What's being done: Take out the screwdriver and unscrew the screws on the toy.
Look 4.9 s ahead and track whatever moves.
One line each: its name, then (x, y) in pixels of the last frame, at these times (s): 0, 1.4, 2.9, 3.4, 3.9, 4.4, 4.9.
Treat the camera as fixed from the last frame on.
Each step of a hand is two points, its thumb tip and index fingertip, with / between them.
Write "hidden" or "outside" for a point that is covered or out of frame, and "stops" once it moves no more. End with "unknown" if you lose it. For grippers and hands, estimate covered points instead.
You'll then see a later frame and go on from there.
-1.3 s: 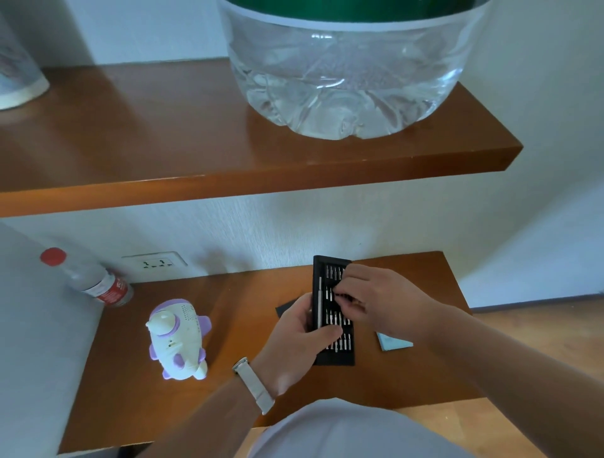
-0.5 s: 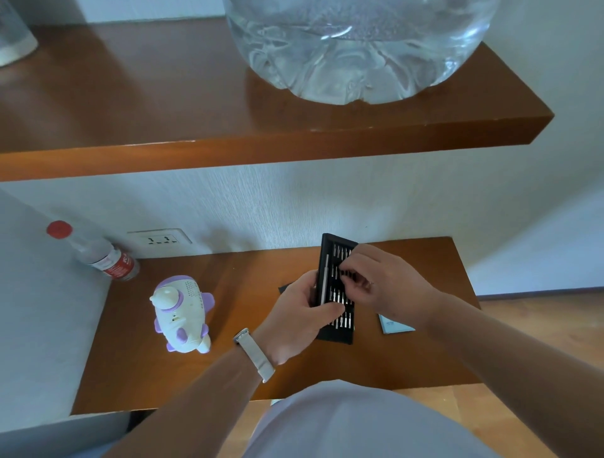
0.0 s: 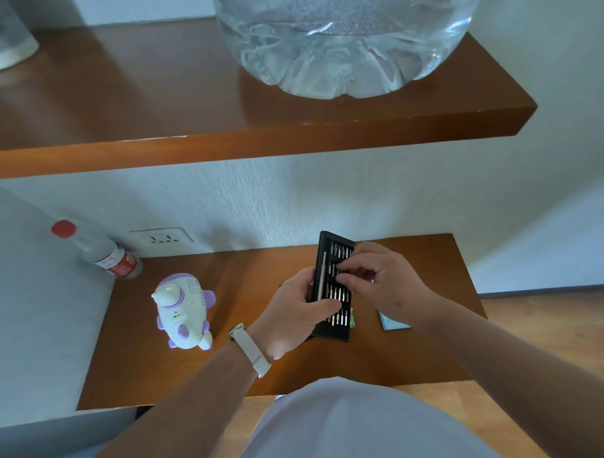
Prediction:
black screwdriver bit tray: (333, 286) (364, 301) (372, 312) (340, 303) (275, 313) (258, 318) (261, 316)
silver screwdriver: (322, 276) (343, 297) (351, 318) (322, 316) (235, 328) (216, 344) (226, 326)
left hand: (338, 304)/(338, 278) (350, 287)/(341, 250) (364, 303)/(352, 287) (322, 300)/(322, 299) (234, 309)/(239, 306) (217, 326)/(222, 324) (226, 308)/(233, 305)
right hand: (339, 276)/(335, 268) (365, 286)/(354, 282) (372, 294)/(368, 294) (341, 288)/(338, 288) (276, 299)/(280, 308) (265, 308)/(273, 317) (270, 297)/(264, 304)

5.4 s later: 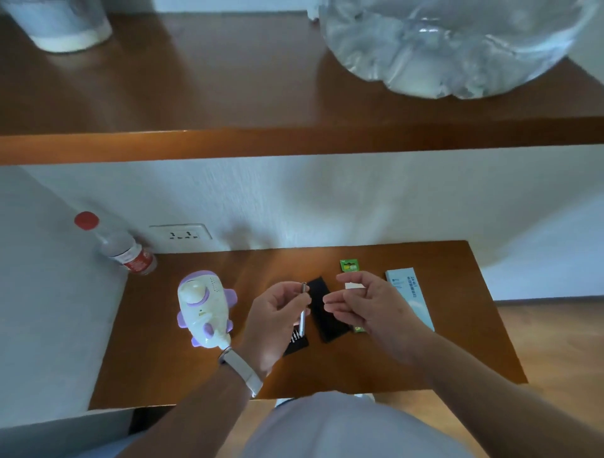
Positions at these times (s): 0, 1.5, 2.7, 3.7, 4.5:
silver screwdriver: (303, 313) (371, 311) (394, 305) (396, 314) (276, 310)
small metal screwdriver bit: hidden (400, 291) (402, 298) (386, 282) (253, 296)
left hand: (306, 295)/(310, 291) (375, 291)/(385, 288) (388, 300)/(398, 298) (396, 296)/(396, 294) (271, 300)/(264, 297)
right hand: (340, 291)/(335, 278) (403, 294)/(396, 292) (408, 295)/(403, 302) (411, 302)/(410, 302) (277, 315)/(278, 325)

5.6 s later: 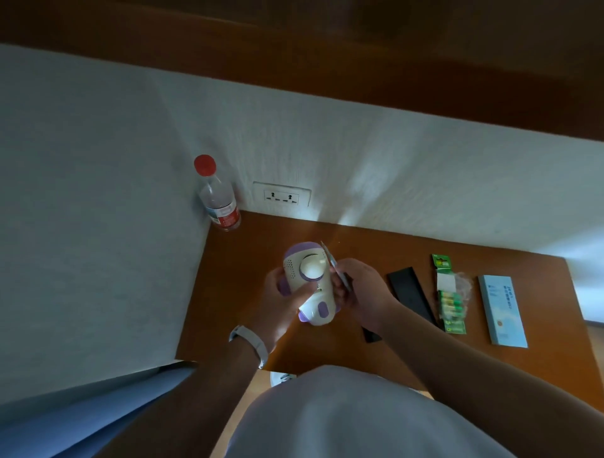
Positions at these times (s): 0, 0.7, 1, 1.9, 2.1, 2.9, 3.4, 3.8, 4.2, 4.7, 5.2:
silver screwdriver: (337, 268) (340, 273) (350, 270) (391, 284) (386, 284) (380, 278) (387, 286) (393, 291) (397, 288) stops
white and purple toy: (309, 282) (311, 285) (315, 280) (307, 246) (304, 244) (303, 246) (309, 255) (315, 256) (319, 254) stops
small white battery cover: (321, 304) (321, 307) (320, 304) (332, 291) (330, 291) (332, 297) (341, 310) (347, 310) (353, 308) (355, 302) (353, 302)
small metal screwdriver bit: (323, 245) (326, 251) (335, 242) (343, 270) (340, 271) (338, 270) (345, 278) (354, 283) (357, 279) stops
left hand: (320, 285)/(295, 269) (317, 281)/(302, 267) (319, 275)/(306, 263) (320, 255)/(274, 217) (316, 258)/(271, 218) (325, 257)/(270, 219) (336, 270)/(276, 222) (342, 268)/(284, 227) (347, 268)/(289, 225) (347, 264)/(294, 227) (344, 264)/(295, 226)
right hand: (333, 272)/(338, 279) (337, 273)/(340, 283) (347, 269)/(350, 283) (396, 290)/(383, 297) (389, 292)/(377, 293) (372, 281)/(379, 288) (370, 283)/(380, 290) (379, 289)/(393, 298) (383, 282)/(405, 301) (385, 284)/(403, 288) (384, 282)/(406, 291)

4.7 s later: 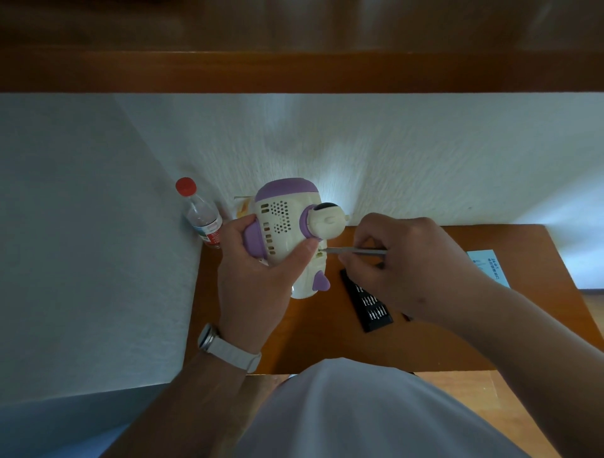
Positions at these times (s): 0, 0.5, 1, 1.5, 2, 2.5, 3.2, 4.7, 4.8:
silver screwdriver: (357, 251) (356, 252) (357, 252) (355, 248) (353, 247) (353, 250) (346, 257) (393, 286) (400, 286)
white and purple toy: (291, 237) (290, 238) (292, 238) (291, 234) (289, 233) (291, 236) (283, 241) (311, 282) (315, 282)
small white battery cover: (319, 272) (318, 273) (320, 274) (317, 270) (316, 269) (317, 271) (310, 276) (321, 301) (326, 302)
left hand: (312, 244)/(261, 219) (311, 246)/(261, 218) (315, 247)/(263, 217) (313, 243)/(261, 212) (312, 242)/(263, 211) (312, 244)/(265, 216) (302, 248)/(256, 221) (315, 274)/(300, 266) (319, 274)/(303, 267)
right hand: (341, 251)/(360, 255) (342, 251)/(363, 257) (344, 245)/(366, 259) (338, 243)/(363, 256) (337, 244)/(354, 247) (341, 249)/(354, 246) (331, 253)/(345, 252) (403, 294)/(393, 299) (410, 296)/(401, 298)

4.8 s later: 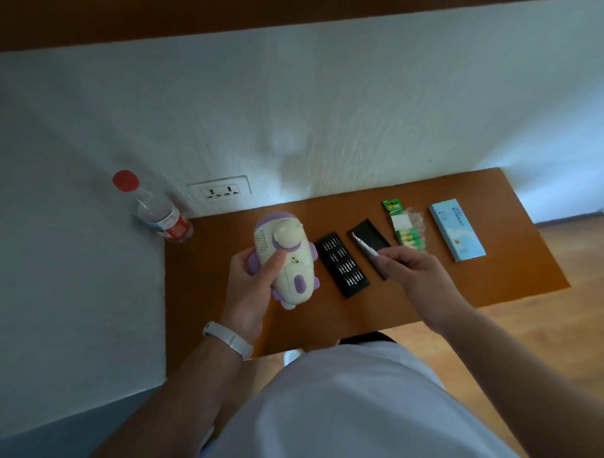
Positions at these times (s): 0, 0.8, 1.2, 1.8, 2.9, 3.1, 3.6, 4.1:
white and purple toy: (284, 259) (316, 251) (316, 252) (308, 218) (265, 218) (253, 210) (252, 223) (279, 242)
small white battery cover: (298, 277) (330, 270) (331, 272) (336, 246) (328, 269) (320, 264) (317, 270) (328, 272)
left hand: (286, 250)/(271, 246) (322, 247)/(292, 244) (322, 241)/(289, 244) (320, 221)/(273, 209) (303, 249)/(216, 221) (293, 243)/(204, 209) (292, 250)/(200, 230) (317, 258)/(246, 243)
right hand: (378, 256)/(370, 259) (377, 249)/(381, 253) (376, 247)/(383, 249) (356, 215)/(340, 183) (292, 243)/(282, 173) (296, 248)/(283, 175) (288, 251)/(266, 192) (300, 255)/(274, 213)

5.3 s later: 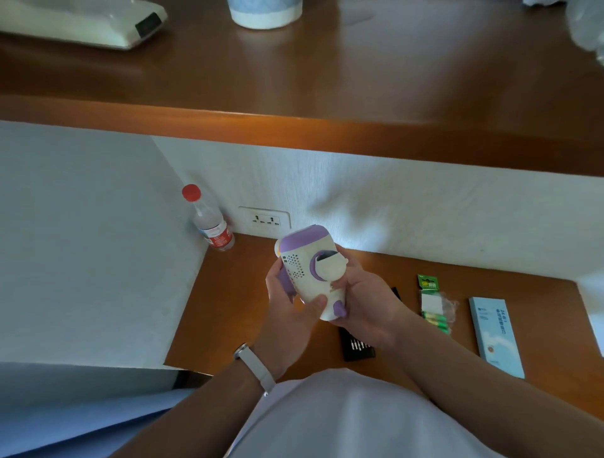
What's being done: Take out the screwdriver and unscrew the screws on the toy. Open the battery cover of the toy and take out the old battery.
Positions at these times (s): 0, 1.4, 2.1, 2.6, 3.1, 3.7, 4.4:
white and purple toy: (312, 270) (279, 251) (249, 268) (233, 276) (212, 279) (222, 279) (279, 270)
small white battery cover: (338, 302) (308, 282) (278, 295) (288, 301) (298, 295) (300, 282) hidden
left hand: (324, 296)/(288, 260) (293, 261)/(256, 243) (264, 279)/(231, 260) (238, 282)/(221, 266) (217, 287)/(211, 270) (226, 284)/(222, 271) (280, 278)/(262, 250)
right hand: (326, 290)/(315, 246) (297, 292)/(304, 265) (262, 304)/(272, 278) (294, 292)/(282, 286) (299, 288)/(296, 295) (301, 279)/(305, 280) (306, 279)/(289, 275)

